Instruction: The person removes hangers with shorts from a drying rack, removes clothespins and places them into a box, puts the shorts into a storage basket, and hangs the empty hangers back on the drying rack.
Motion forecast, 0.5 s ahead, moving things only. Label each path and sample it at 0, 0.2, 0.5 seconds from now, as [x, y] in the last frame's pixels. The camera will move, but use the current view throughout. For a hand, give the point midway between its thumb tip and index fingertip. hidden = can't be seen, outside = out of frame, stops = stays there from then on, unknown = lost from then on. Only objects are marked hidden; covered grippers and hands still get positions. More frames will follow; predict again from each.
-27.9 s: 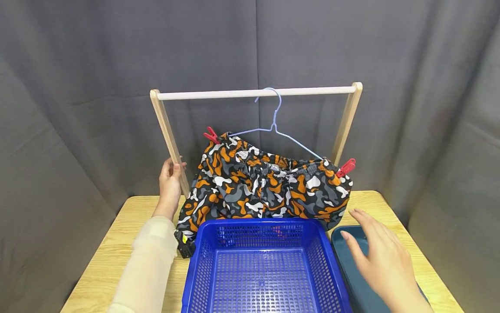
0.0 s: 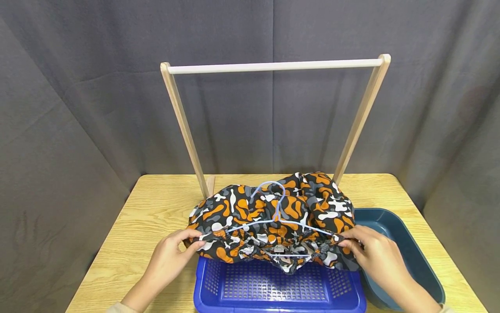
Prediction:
left hand: [207, 235] [211, 228] [219, 221]

